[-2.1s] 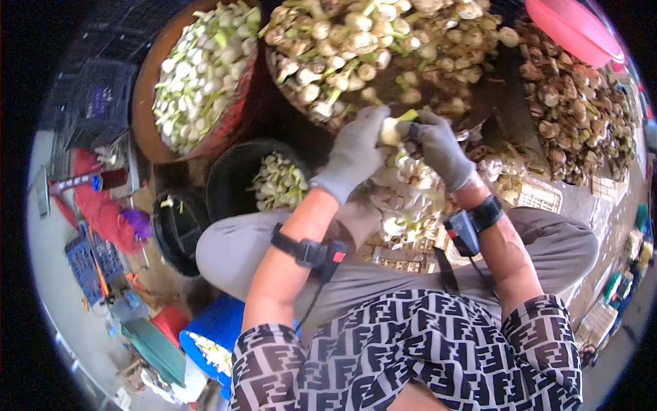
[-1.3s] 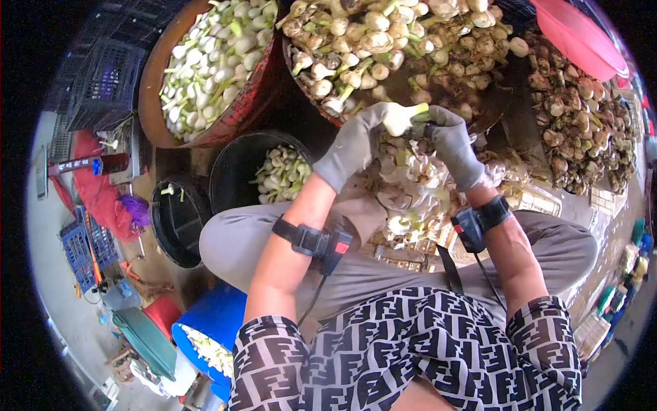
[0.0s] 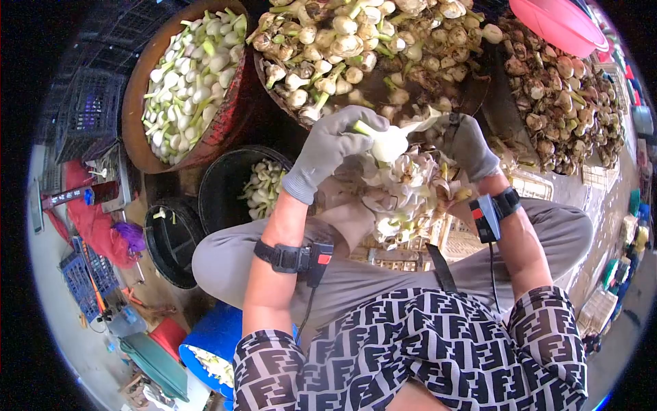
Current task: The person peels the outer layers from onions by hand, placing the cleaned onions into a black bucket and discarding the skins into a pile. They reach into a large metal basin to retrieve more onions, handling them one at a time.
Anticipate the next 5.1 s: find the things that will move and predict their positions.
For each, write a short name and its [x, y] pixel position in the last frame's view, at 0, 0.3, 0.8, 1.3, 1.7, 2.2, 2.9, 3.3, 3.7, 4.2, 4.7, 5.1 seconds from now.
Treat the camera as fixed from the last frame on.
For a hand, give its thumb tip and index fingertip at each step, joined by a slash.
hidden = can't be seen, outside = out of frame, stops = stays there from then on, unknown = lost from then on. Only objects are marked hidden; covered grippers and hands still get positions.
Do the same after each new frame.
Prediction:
white onion with green stem: [388, 144] [354, 134] [359, 142] [313, 154] hidden hidden hidden hidden hidden hidden hidden hidden
large onion with pale stem: hidden hidden hidden hidden hidden [374, 116] [369, 128] [368, 135] [357, 132] [345, 130] [373, 123] [369, 138]
left hand: [375, 144]/[379, 130] [332, 139]/[345, 123] [341, 142]/[360, 131] [306, 148]/[312, 146] [324, 131]/[320, 118] [372, 139]/[363, 89] [373, 144]/[365, 110] [377, 152]/[365, 122] [341, 104]/[363, 115] [321, 103]/[357, 111] [324, 106]/[337, 108] [349, 117]/[357, 115]
right hand: [433, 133]/[429, 127] [436, 195]/[434, 188] [372, 151]/[381, 134] [416, 134]/[416, 128] [416, 121]/[411, 117] [395, 118]/[386, 104] [383, 122]/[378, 126] [389, 145]/[384, 139] [383, 137]/[383, 124] [379, 147]/[370, 136] [412, 135]/[405, 127] [409, 144]/[398, 141]

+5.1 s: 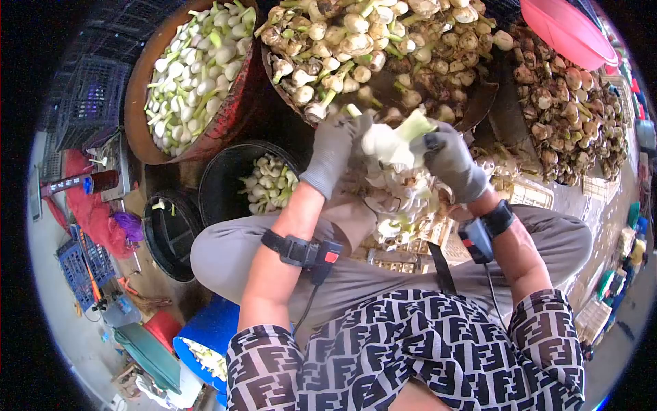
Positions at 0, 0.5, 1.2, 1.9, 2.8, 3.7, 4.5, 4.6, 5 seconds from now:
large onion with pale stem: [377, 140] [215, 69] hidden hidden hidden hidden hidden hidden hidden
small onion with green stem: hidden hidden hidden [385, 134] [368, 126] [372, 128] [378, 138] [383, 140] [286, 163]
left hand: [357, 117]/[364, 116] [210, 90]/[240, 68] [318, 70]/[328, 72] [377, 144]/[386, 113] [348, 113]/[369, 124] [366, 126]/[369, 111] [371, 133]/[381, 122] [382, 137]/[384, 125] [293, 152]/[283, 139]
right hand: [417, 149]/[406, 145] [461, 192]/[450, 181] [397, 105]/[394, 102] [392, 120]/[391, 126] [392, 137]/[388, 128] [390, 129]/[387, 113] [394, 138]/[399, 131] [403, 139]/[408, 132] [403, 167]/[400, 162]

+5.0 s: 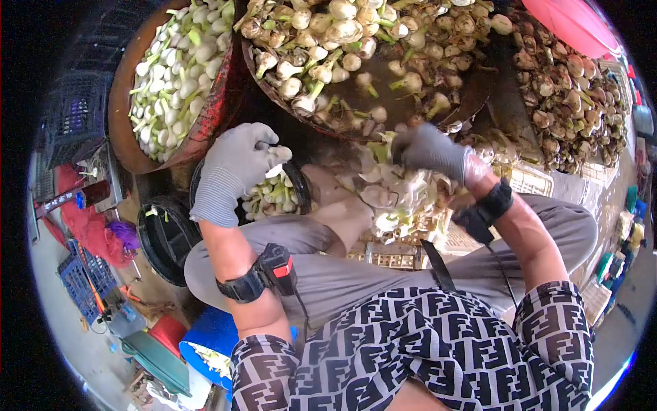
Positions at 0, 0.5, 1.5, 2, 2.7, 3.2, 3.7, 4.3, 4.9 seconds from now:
small onion with green stem: hidden hidden [367, 124] [356, 125] [353, 126] hidden hidden hidden hidden
small onion with green stem: hidden hidden hidden hidden hidden [356, 126] [367, 117] [367, 122] [355, 106]
left hand: [280, 156]/[268, 142] [319, 116]/[304, 101] [369, 128]/[370, 111] [334, 106]/[352, 113] [343, 105]/[353, 102] [293, 144]/[277, 135] [328, 116]/[317, 93] [369, 132]/[364, 92] [348, 101]/[358, 101]
right hand: [399, 164]/[396, 157] [378, 118]/[377, 114] [386, 118]/[382, 111] [375, 129]/[368, 118] [401, 130]/[399, 114] [401, 118]/[388, 106] [380, 105]/[376, 104] [374, 109]/[372, 109] [379, 119]/[377, 106]

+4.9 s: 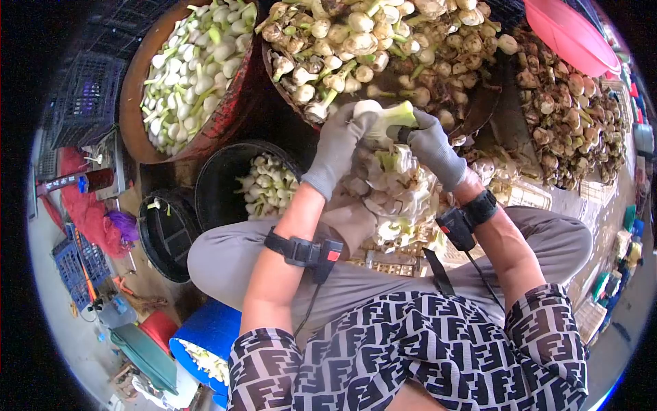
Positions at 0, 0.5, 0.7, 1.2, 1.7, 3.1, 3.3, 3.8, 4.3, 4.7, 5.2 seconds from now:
small onion with green stem: [369, 114] [370, 125] [347, 128] hidden hidden hidden hidden hidden hidden hidden hidden
small onion with green stem: [374, 91] [374, 91] [374, 91] [374, 91] [364, 105] [368, 119] [371, 129] [373, 117] [361, 116] hidden hidden
round onion with green stem: hidden hidden hidden hidden hidden hidden [392, 106] [392, 106] [392, 106] [392, 106] [383, 117]
left hand: [364, 109]/[371, 110] [365, 114]/[359, 109] [343, 115]/[347, 110] [327, 126]/[313, 112] [359, 120]/[348, 83] [363, 113]/[369, 116] [357, 112]/[360, 110] [352, 109]/[351, 106] [337, 101]/[349, 94] [283, 139]/[268, 127] [340, 122]/[330, 105]
right hand: [390, 127]/[389, 115] [395, 142]/[389, 135] [426, 148]/[422, 138] [398, 89]/[390, 79] [389, 108]/[376, 100] [384, 135]/[381, 119] [382, 140]/[380, 126] [391, 133]/[384, 121] [430, 131]/[436, 131] [422, 132]/[413, 118] [391, 122]/[395, 118]

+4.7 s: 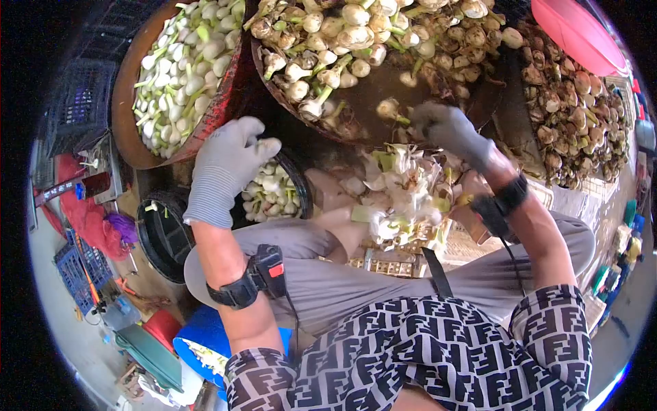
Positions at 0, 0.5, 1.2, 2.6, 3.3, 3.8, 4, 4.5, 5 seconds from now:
round onion with green stem: [388, 108] [380, 115] [364, 130] [347, 129] [356, 139] [191, 52] hidden hidden hidden
left hand: [273, 147]/[257, 133] [333, 125]/[323, 107] [364, 145]/[360, 99] [336, 104]/[342, 101] [356, 120]/[346, 116] [185, 84]/[209, 66] [221, 75]/[250, 65] [290, 63]/[303, 62] [367, 132]/[361, 98]
right hand: [422, 133]/[412, 117] [389, 119]/[394, 114] [377, 111]/[377, 119] [381, 152]/[375, 135] [375, 129]/[378, 118] [409, 180]/[409, 179] [406, 120]/[401, 119] [393, 116]/[390, 112] [377, 109]/[373, 112]

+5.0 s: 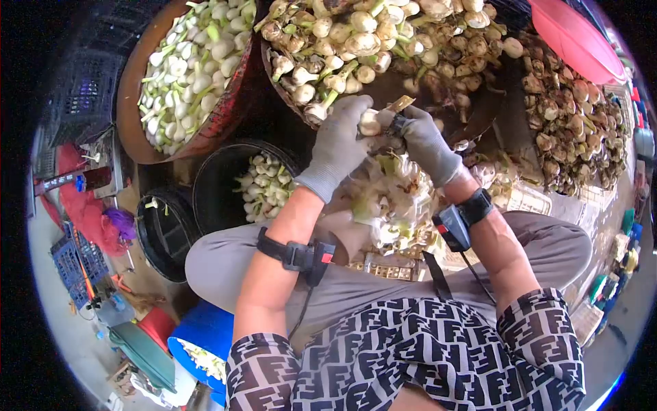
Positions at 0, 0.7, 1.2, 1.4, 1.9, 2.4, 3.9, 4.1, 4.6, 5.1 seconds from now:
small onion with dry stem: [371, 122] [372, 130] [367, 129] [363, 128] [364, 124] [364, 120] [267, 172] hidden hidden hidden
yellowish onion with short stem: [411, 85] [411, 85] [411, 85] [411, 85] [411, 85] [411, 85] [411, 85] [411, 85] [400, 126] [377, 131]
left hand: [373, 134]/[369, 101] [363, 137]/[368, 108] [358, 136]/[363, 110] [365, 130]/[361, 114] [350, 108]/[357, 110] [347, 113]/[346, 112] [287, 144]/[272, 141] [317, 123]/[301, 113] [370, 138]/[365, 97] [379, 150]/[371, 103]
right hand: [384, 113]/[379, 115] [383, 114]/[377, 120] [381, 126]/[376, 128] [386, 135]/[380, 131] [377, 138]/[374, 127] [382, 145]/[375, 134] [398, 161]/[382, 144] [416, 113]/[404, 104] [417, 120]/[406, 108] [390, 121]/[388, 125]

